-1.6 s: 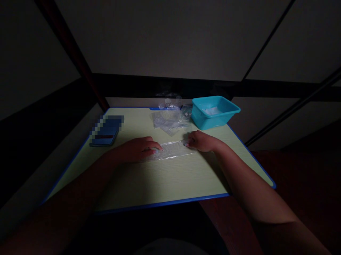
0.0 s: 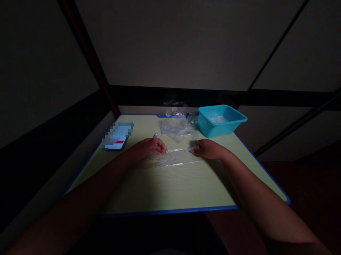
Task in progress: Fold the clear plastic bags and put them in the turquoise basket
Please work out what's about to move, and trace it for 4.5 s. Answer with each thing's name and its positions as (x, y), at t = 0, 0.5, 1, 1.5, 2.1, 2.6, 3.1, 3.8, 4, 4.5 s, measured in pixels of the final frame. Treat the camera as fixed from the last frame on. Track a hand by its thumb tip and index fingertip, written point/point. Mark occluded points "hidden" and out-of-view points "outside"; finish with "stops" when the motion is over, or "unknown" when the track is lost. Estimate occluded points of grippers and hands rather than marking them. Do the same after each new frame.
folded clear plastic bag: (173, 157) (173, 157) (174, 156) (173, 157) (176, 157) (180, 154) (182, 153) (181, 153) (179, 155) (173, 159)
left hand: (160, 133)/(163, 149) (162, 136)/(170, 155) (163, 141)/(172, 159) (159, 135)/(163, 146) (170, 156)/(172, 155) (175, 173)/(180, 163) (176, 175)/(180, 164) (178, 168)/(180, 162) (165, 139)/(168, 150) (164, 135)/(168, 151)
right hand: (193, 151)/(198, 153) (195, 148)/(199, 149) (193, 142)/(197, 143) (190, 139)/(198, 140) (191, 136)/(199, 137) (190, 134)/(198, 137) (190, 135)/(194, 139) (187, 138)/(189, 141) (186, 139)/(188, 142) (177, 148)/(182, 150)

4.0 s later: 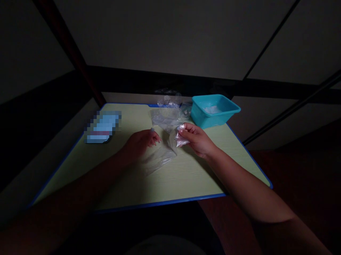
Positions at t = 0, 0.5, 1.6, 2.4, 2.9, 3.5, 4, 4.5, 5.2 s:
folded clear plastic bag: (170, 147) (165, 151) (161, 153) (156, 158) (156, 159) (155, 161) (155, 161) (153, 162) (154, 164)
left hand: (156, 130)/(159, 142) (155, 126)/(159, 143) (151, 125)/(164, 142) (154, 129)/(163, 146) (157, 133)/(163, 147) (157, 138)/(153, 154) (156, 143)/(149, 157) (150, 126)/(143, 142) (159, 144)/(153, 166)
right hand: (178, 130)/(181, 133) (168, 140)/(174, 142) (169, 139)/(164, 154) (168, 142)/(169, 147) (166, 164)/(160, 141) (164, 169)/(158, 143) (164, 170)/(159, 143) (162, 176)/(154, 144) (159, 182)/(151, 157)

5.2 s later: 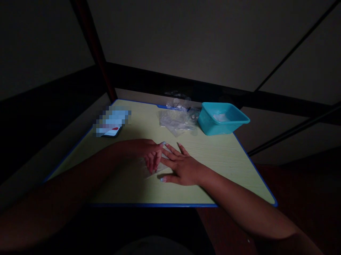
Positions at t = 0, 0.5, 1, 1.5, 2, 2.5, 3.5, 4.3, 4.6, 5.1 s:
folded clear plastic bag: (159, 164) (162, 161) (163, 153) (165, 153) (166, 154) (166, 154) (166, 153) (163, 155) stops
left hand: (167, 145)/(157, 166) (169, 154)/(159, 169) (162, 142)/(155, 146) (162, 163)/(156, 155) (161, 163)/(157, 160) (161, 161)/(156, 163) (161, 163)/(151, 160) (152, 151)/(147, 152) (152, 148)/(146, 151) (155, 137)/(148, 143)
right hand: (161, 183)/(155, 156) (163, 171)/(161, 148) (166, 164)/(167, 141) (173, 159)/(168, 147) (172, 160)/(172, 157) (171, 162)/(171, 160) (172, 161)/(171, 161) (167, 170)/(163, 169) (167, 170)/(161, 167) (164, 176)/(156, 156)

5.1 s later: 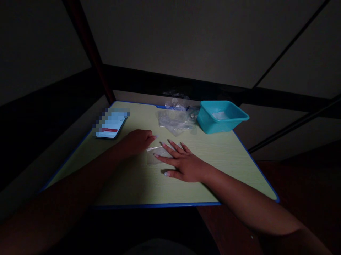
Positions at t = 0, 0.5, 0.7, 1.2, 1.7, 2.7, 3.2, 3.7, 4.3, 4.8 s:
folded clear plastic bag: (161, 154) (162, 157) (164, 156) (170, 153) (169, 152) (169, 150) (171, 146) (169, 153) (172, 147) (172, 150)
left hand: (155, 138)/(148, 144) (164, 150)/(156, 153) (165, 153)/(158, 157) (169, 159)/(167, 160) (167, 159)/(164, 154) (172, 163)/(176, 142) (169, 150)/(178, 141) (170, 152)/(175, 152) (167, 143)/(170, 144) (163, 140)/(163, 143)
right hand: (165, 176)/(157, 156) (165, 183)/(155, 160) (168, 179)/(158, 157) (187, 135)/(187, 131) (186, 136)/(185, 132) (179, 141)/(177, 144) (182, 137)/(179, 136) (180, 142)/(180, 143) (183, 136)/(186, 141) (183, 140)/(185, 139)

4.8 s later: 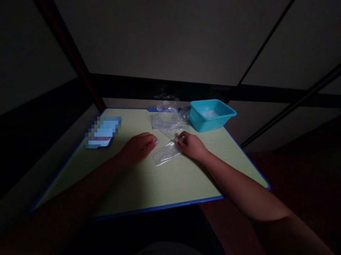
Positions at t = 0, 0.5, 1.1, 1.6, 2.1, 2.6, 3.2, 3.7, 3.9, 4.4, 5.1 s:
left hand: (157, 143)/(158, 146) (165, 162)/(170, 156) (165, 162)/(170, 158) (165, 163)/(171, 157) (165, 163)/(170, 158) (164, 164)/(170, 158) (165, 164)/(170, 158) (165, 165)/(170, 157) (165, 165)/(170, 157) (165, 157)/(166, 156) (158, 147)/(154, 150)
right hand: (177, 141)/(179, 139) (175, 143)/(178, 136) (176, 142)/(178, 137) (176, 141)/(178, 141) (176, 141)/(178, 143) (175, 142)/(176, 145) (175, 141)/(178, 145) (171, 141)/(177, 145) (170, 142)/(175, 145) (166, 143)/(173, 146) (169, 142)/(173, 146)

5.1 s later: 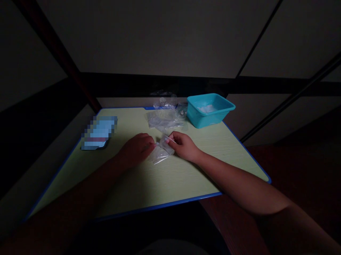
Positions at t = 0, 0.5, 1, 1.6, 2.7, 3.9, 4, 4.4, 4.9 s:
left hand: (155, 146)/(152, 149) (152, 151)/(150, 150) (162, 159)/(165, 156) (159, 163)/(166, 154) (160, 164)/(166, 156) stops
right hand: (166, 140)/(170, 144) (171, 139)/(172, 136) (173, 144)/(172, 133) (172, 144)/(173, 132) (170, 150)/(173, 133) (169, 141)/(174, 144) (170, 140)/(174, 144) (165, 154)/(164, 144) (165, 148)/(165, 147)

